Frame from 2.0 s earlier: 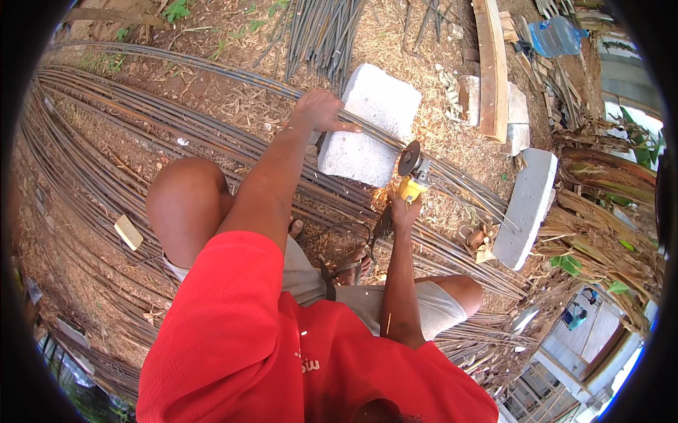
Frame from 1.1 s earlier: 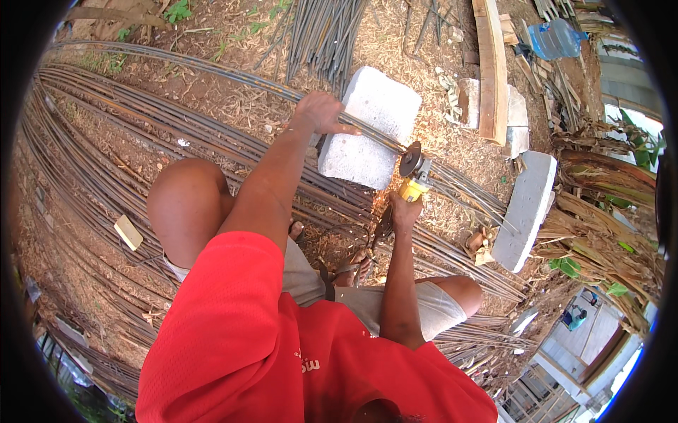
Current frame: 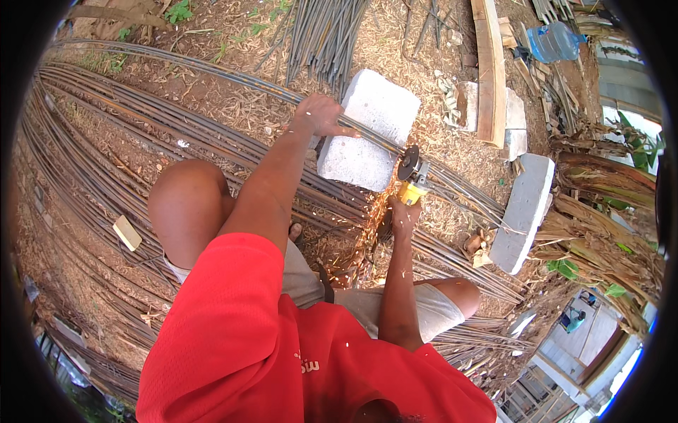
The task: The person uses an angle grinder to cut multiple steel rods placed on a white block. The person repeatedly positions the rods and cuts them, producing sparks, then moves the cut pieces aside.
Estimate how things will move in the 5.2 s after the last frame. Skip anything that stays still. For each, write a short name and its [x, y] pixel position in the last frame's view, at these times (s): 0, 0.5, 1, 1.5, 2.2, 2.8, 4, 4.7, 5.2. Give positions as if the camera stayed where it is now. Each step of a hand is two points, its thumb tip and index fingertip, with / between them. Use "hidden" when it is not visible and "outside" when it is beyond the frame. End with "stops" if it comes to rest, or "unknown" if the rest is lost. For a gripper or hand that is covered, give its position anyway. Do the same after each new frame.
yellow angle grinder: [409, 194] [411, 191] [417, 200] [509, 244] [506, 303] [499, 315] [501, 323] [497, 329] [504, 278]
bundle of long steel rods: [289, 96] [288, 96] [291, 96] [297, 98] [319, 106] [406, 152] [423, 164] [453, 181] [428, 168]
left hand: [358, 141]/[327, 122] [358, 141]/[327, 122] [356, 142]/[325, 123] [354, 140]/[323, 119] [317, 118]/[284, 99] [406, 157]/[372, 141] [431, 166]/[406, 147] [469, 197]/[456, 181] [425, 175]/[419, 164]
right hand: [391, 196]/[400, 191] [394, 194]/[405, 190] [400, 200]/[407, 198] [503, 234]/[505, 233] [513, 295]/[512, 291] [506, 309]/[504, 306] [504, 317]/[502, 314] [502, 324]/[501, 320] [507, 270]/[505, 267]

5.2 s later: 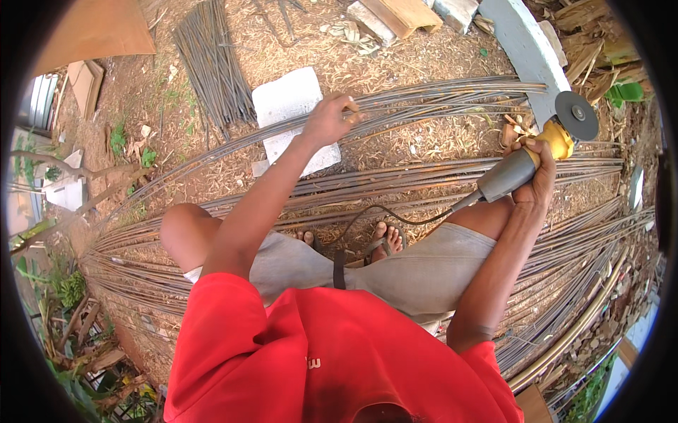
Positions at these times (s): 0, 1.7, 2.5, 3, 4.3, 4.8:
yellow angle grinder: [536, 153] [481, 117] [475, 118] [475, 121] [420, 102] [420, 109]
bundle of long steel rods: [295, 124] [307, 118] stops
left hand: [362, 116]/[352, 112] [424, 345]/[416, 320] [425, 382]/[434, 355] [415, 404]/[429, 375] [273, 184]/[270, 163] [153, 71]/[159, 59]
right hand: [530, 139]/[528, 138] [471, 91]/[467, 94] [464, 93]/[461, 94] [465, 92]/[460, 94] [399, 110]/[403, 104] [402, 118]/[406, 112]

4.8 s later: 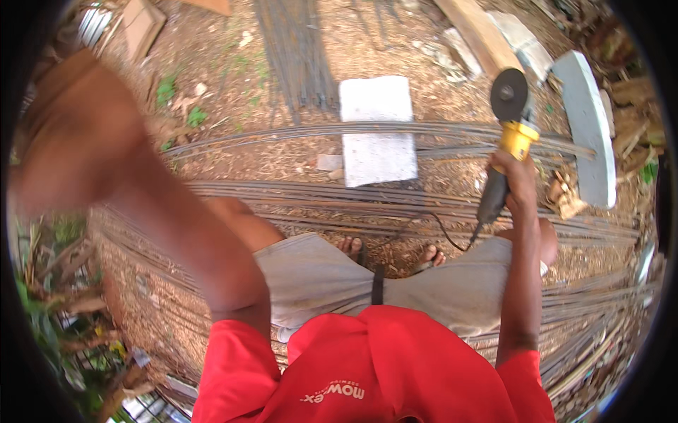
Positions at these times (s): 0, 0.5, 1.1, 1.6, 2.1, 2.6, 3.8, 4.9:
yellow angle grinder: [511, 150] [500, 165] [446, 177] [442, 171] [441, 170] [446, 171] stops
bundle of long steel rods: [323, 130] [316, 130] [327, 131] [323, 131] [321, 132] [313, 131] [307, 131] [314, 130]
left hand: [316, 5]/outside [354, 139]/[327, 124] [358, 136]/[331, 137] [356, 136]/[331, 134] [357, 137]/[332, 136] [360, 138]/[334, 135] [361, 137]/[337, 134] [360, 136]/[338, 130]
right hand: [495, 153]/[496, 149] [480, 171]/[485, 167] [429, 186]/[438, 179] [425, 180]/[436, 172] [426, 181]/[435, 173] [431, 179]/[439, 172] stops

